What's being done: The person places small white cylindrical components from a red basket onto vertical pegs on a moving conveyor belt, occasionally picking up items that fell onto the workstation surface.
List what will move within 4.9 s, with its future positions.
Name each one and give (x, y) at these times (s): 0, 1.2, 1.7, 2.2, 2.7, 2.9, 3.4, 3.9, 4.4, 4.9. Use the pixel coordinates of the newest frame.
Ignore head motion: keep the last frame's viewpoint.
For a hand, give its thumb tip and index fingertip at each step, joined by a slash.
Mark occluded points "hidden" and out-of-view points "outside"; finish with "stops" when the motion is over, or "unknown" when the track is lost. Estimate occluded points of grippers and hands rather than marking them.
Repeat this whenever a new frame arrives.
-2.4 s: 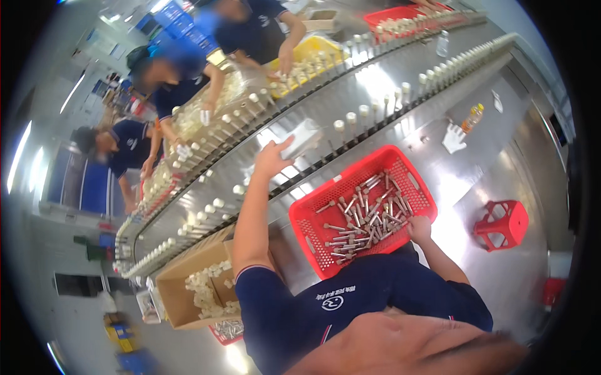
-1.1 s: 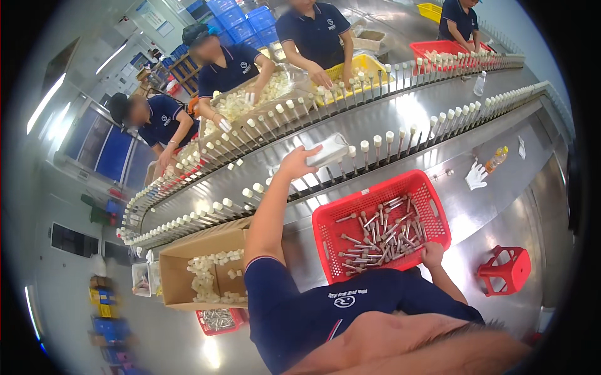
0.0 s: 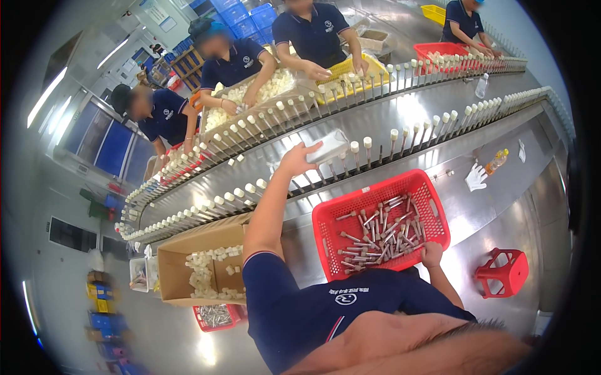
white wrapped rectangular block: (315, 154) (326, 150) (319, 141) (316, 141) (318, 143) (307, 155) (289, 156) (296, 152) (305, 153) (305, 158)
left hand: (315, 169)/(322, 146) (326, 165)/(334, 142) (317, 157)/(324, 133) (317, 156)/(323, 131) (317, 159)/(323, 133) (309, 171)/(316, 147) (293, 171)/(297, 147) (296, 171)/(302, 146) (304, 169)/(310, 145) (305, 174)/(311, 149)

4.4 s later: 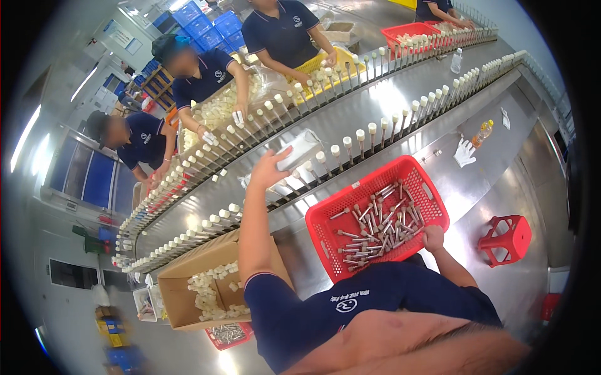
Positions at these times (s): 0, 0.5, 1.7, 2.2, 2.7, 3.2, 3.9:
white wrapped rectangular block: (286, 157) (288, 162) (288, 167) (287, 170) (280, 174) (260, 177) (272, 174)
left hand: (289, 174)/(290, 148) (291, 179)/(293, 153) (288, 183)/(292, 158) (290, 185)/(294, 159) (283, 188)/(286, 164) (267, 191)/(266, 166) (278, 188)/(279, 163)

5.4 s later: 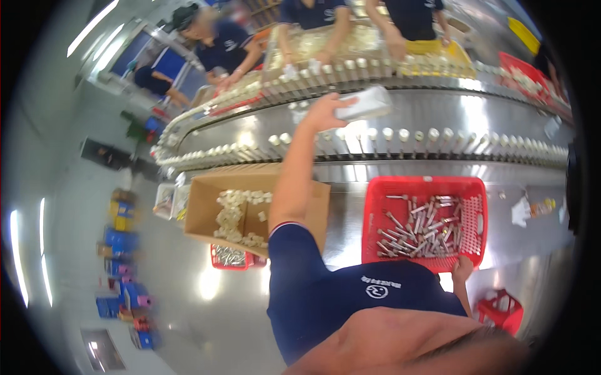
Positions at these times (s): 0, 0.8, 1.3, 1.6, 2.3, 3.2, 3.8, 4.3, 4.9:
white wrapped rectangular block: (345, 108) (350, 116) (368, 120) (366, 122) (398, 121) (427, 118) (404, 119) (387, 125) (379, 127)
metal peg with round head: hidden (455, 144) (480, 145) (504, 155) (457, 142) (444, 231) (448, 240) (434, 194) (427, 145)
left hand: (345, 126)/(355, 100) (345, 132)/(357, 107) (360, 135)/(372, 111) (360, 137)/(373, 113) (389, 136)/(402, 112) (421, 132)/(434, 109) (398, 133)/(410, 111) (380, 139)/(392, 117) (373, 143)/(383, 121)
right hand: (457, 262)/(459, 260) (450, 255)/(452, 256) (467, 144)/(468, 145) (488, 142)/(486, 146) (441, 137)/(444, 135) (429, 241)/(434, 230) (436, 247)/(438, 243) (424, 198)/(424, 193) (419, 151)/(420, 150)

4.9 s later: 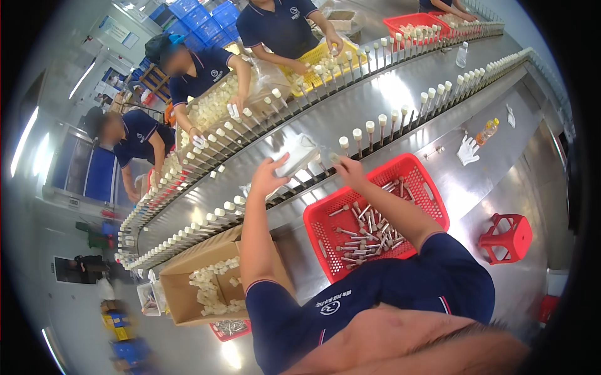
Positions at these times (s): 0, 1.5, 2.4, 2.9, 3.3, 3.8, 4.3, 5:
white wrapped rectangular block: (286, 163) (295, 150) (310, 135) (332, 140) (338, 137) (341, 132) (345, 119) (356, 120)
metal peg with round head: (335, 159) (336, 149) (370, 201) hidden hidden hidden hidden hidden
left hand: (288, 180)/(288, 155) (299, 166)/(299, 139) (311, 154)/(315, 128) (319, 170)/(297, 143) (322, 229)/(317, 227) (318, 260)/(311, 263) stops
right hand: (336, 164)/(336, 162) (333, 157)/(333, 156) (369, 207)/(369, 200) (334, 160)/(317, 134) (335, 154)/(322, 130) (340, 148)/(326, 122) (349, 133)/(332, 107) (358, 134)/(342, 109)

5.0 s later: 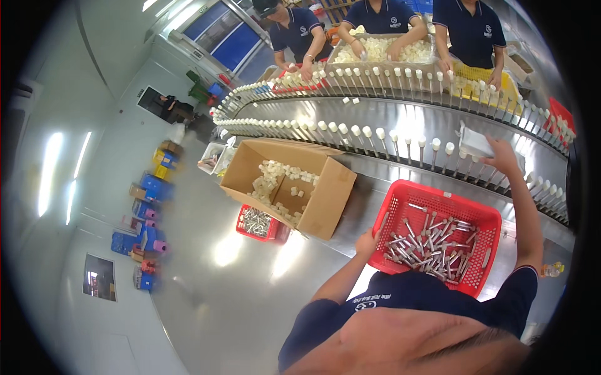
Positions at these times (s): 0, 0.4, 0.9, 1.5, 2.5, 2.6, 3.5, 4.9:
right hand: (485, 162)/(486, 132) (483, 168)/(485, 139) (481, 172)/(483, 142) (484, 170)/(488, 143) (482, 170)/(486, 144) (487, 171)/(491, 145) (489, 159)/(493, 131) (488, 170)/(491, 144)

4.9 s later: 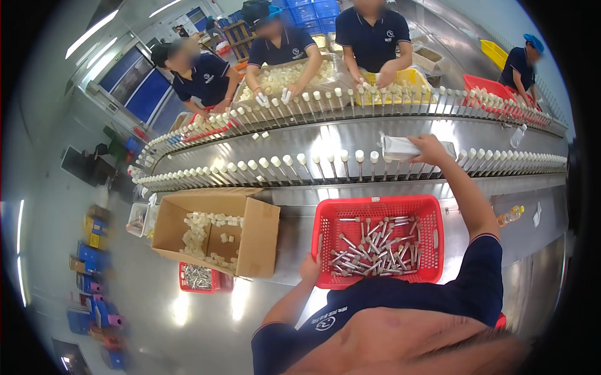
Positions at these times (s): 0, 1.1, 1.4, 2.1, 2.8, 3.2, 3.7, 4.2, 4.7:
white wrapped rectangular block: (417, 149) (414, 149) (415, 136) (410, 142) (410, 148) (412, 134) (415, 139) (423, 146) (423, 147)
right hand: (411, 162)/(409, 137) (409, 163)/(406, 137) (412, 152)/(410, 125) (405, 157)/(401, 130) (405, 163)/(401, 136) (409, 149)/(407, 119) (410, 153)/(413, 128) (416, 158)/(418, 136) (416, 159)/(418, 136)

